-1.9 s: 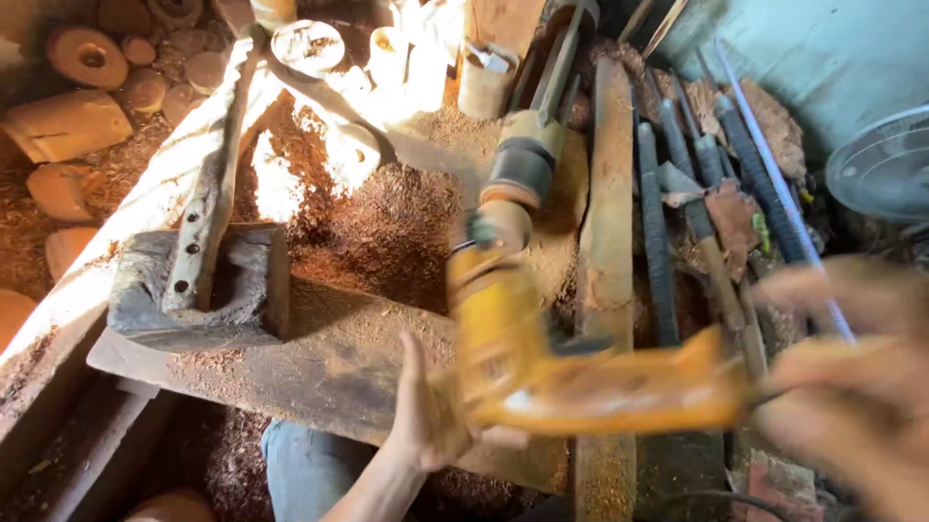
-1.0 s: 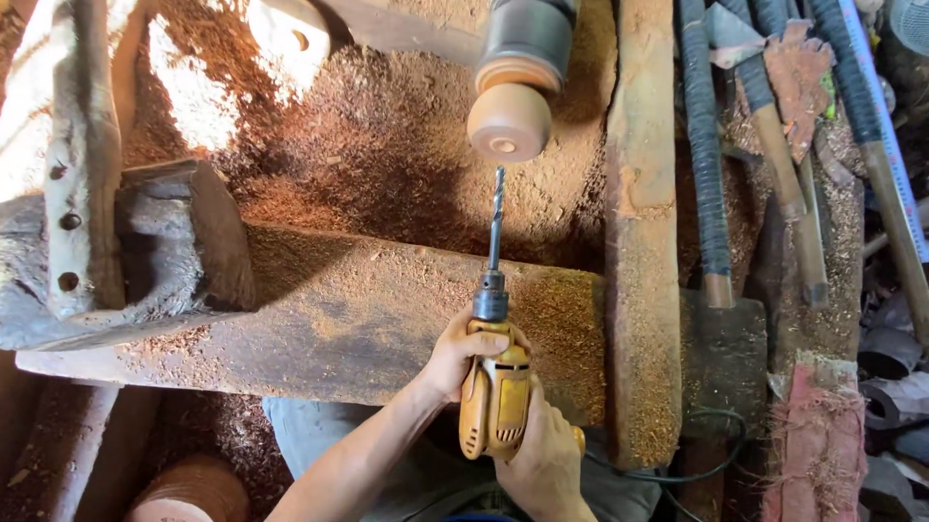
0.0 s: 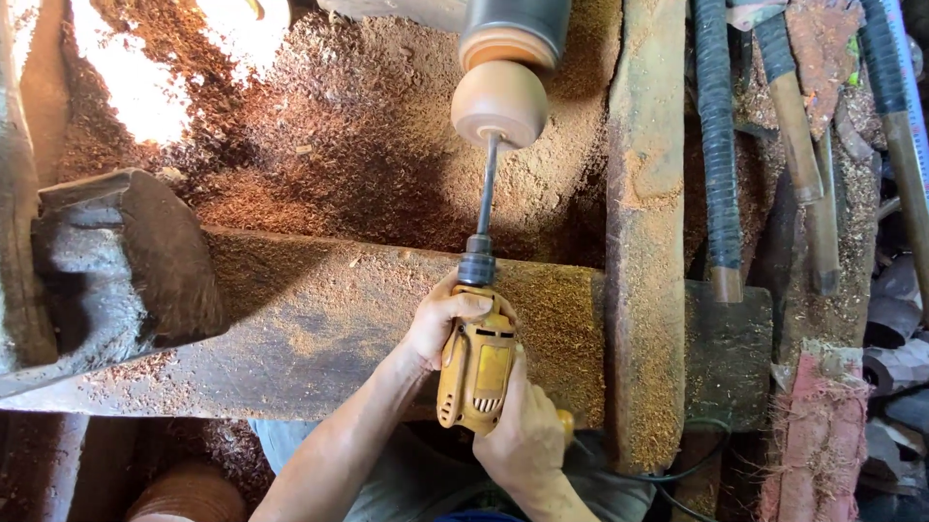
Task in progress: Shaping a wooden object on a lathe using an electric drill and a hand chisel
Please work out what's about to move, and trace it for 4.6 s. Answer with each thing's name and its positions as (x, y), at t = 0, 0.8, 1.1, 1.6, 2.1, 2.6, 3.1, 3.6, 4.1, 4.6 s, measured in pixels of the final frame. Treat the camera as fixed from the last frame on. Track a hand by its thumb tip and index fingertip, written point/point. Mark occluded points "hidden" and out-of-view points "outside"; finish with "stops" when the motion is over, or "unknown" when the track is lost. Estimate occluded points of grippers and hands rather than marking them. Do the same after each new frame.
yellow electric drill: (478, 352) (475, 347) (476, 346) (477, 341) (478, 335) (477, 327) (477, 322) (477, 317) stops
left hand: (486, 308)/(494, 275) (486, 300)/(484, 274) (485, 298)/(493, 265) (483, 292)/(494, 258) (483, 284)/(497, 250) (484, 277)/(496, 246) (484, 271)/(493, 241) (485, 264)/(488, 242) (489, 262)/(492, 237) (484, 162)/(513, 189)
right hand: (484, 400)/(523, 350) (475, 407)/(521, 346) (477, 409)/(523, 344) (478, 402)/(522, 338) (489, 393)/(522, 333) (480, 391)/(523, 326) (485, 387)/(522, 320) (481, 381)/(522, 316) (492, 378)/(524, 311) (486, 372)/(525, 313)

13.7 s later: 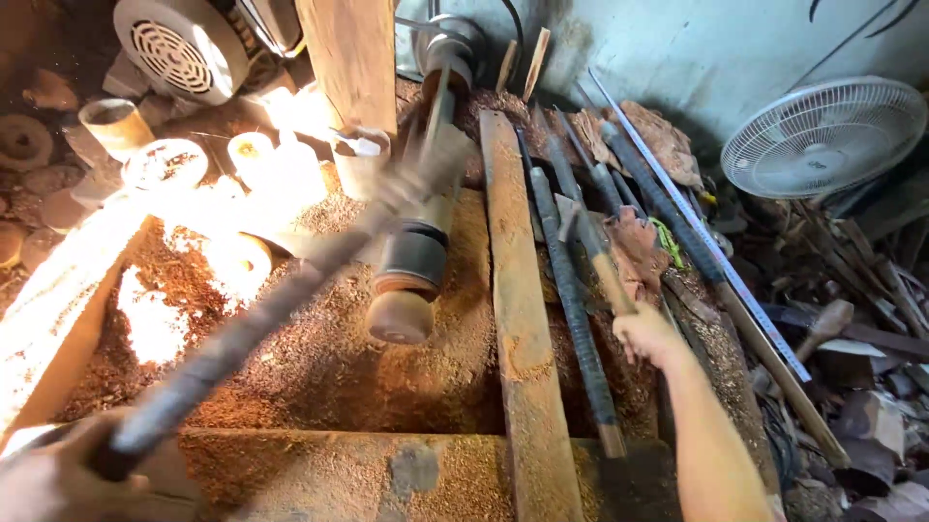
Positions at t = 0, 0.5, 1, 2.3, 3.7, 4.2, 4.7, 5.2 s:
wooden tool rest bar with holes: (276, 304) (283, 426) (266, 435) (271, 453) (267, 453) (268, 453) (269, 450) (274, 441)
long chisel with black-wrapped handle: (586, 229) hidden hidden (480, 492) (463, 491) (466, 488) (475, 485) (484, 480)
left hand: (160, 462)/(155, 433) (193, 458)/(232, 447) (361, 401)/(354, 392) (428, 388)/(429, 365) stops

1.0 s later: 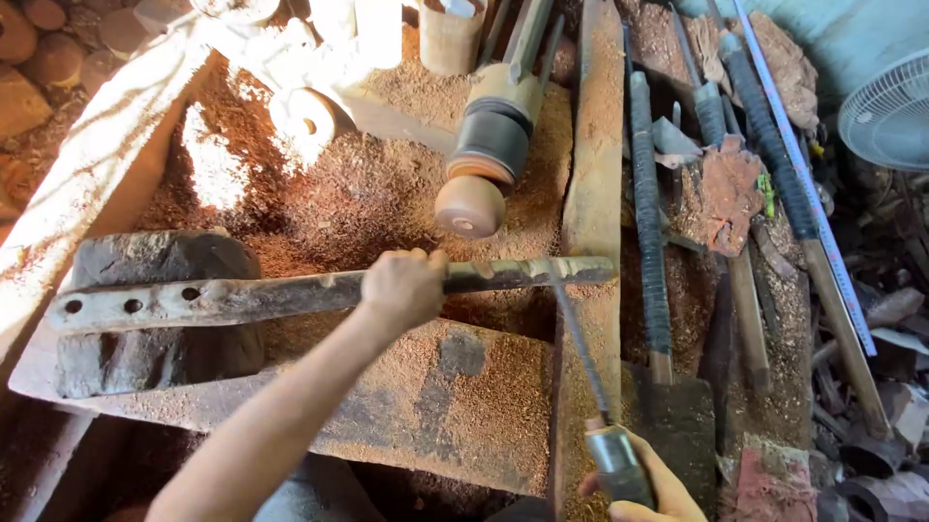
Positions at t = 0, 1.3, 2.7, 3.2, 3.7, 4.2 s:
wooden tool rest bar with holes: (334, 291) (329, 314) (325, 312) (327, 312) (328, 309) (333, 302)
left hand: (430, 279)/(422, 270) (490, 283)/(494, 262) stops

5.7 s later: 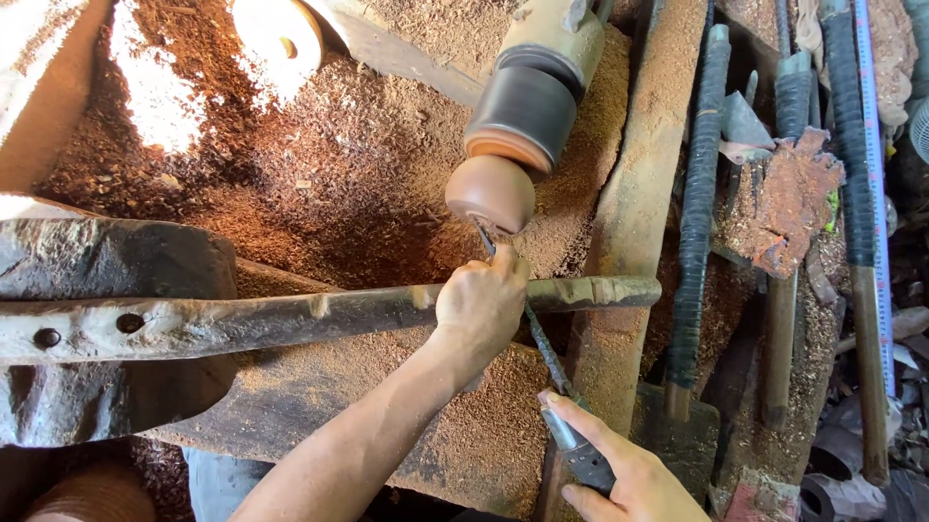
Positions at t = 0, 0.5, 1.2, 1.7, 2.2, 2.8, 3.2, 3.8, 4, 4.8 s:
long chisel with black-wrapped handle: (576, 442) (582, 438) (565, 445) (561, 449) (572, 443) (585, 439) (583, 442) (562, 448) (556, 449) (574, 443)
right hand: (565, 492)/(549, 396) (575, 487)/(555, 396) (553, 497)/(542, 400) (542, 496)/(538, 403) (559, 494)/(548, 403) (573, 489)/(555, 400) (571, 490)/(554, 401) (540, 494)/(538, 405) (532, 492)/(535, 405) (558, 490)/(545, 403)

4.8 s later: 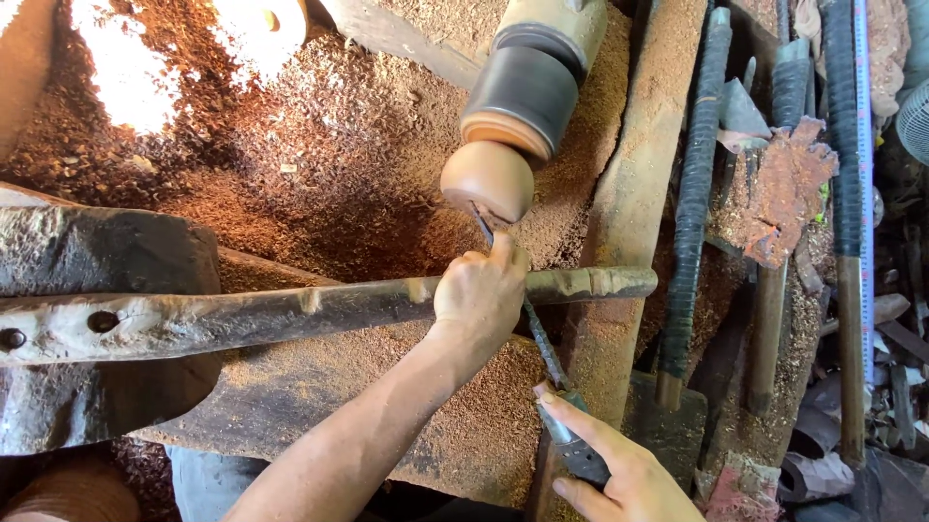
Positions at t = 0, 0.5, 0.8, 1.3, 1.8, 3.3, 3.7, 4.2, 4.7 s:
long chisel with black-wrapped handle: (572, 436) (582, 430) (591, 435) (566, 439) (578, 434) (570, 437) (568, 435) (579, 429) (590, 424)
right hand: (555, 484)/(543, 396) (568, 478)/(551, 395) (577, 487)/(557, 396) (544, 487)/(536, 395) (560, 482)/(548, 395) (549, 481)/(542, 395) (545, 483)/(538, 394) (561, 478)/(545, 394) (578, 472)/(554, 392)

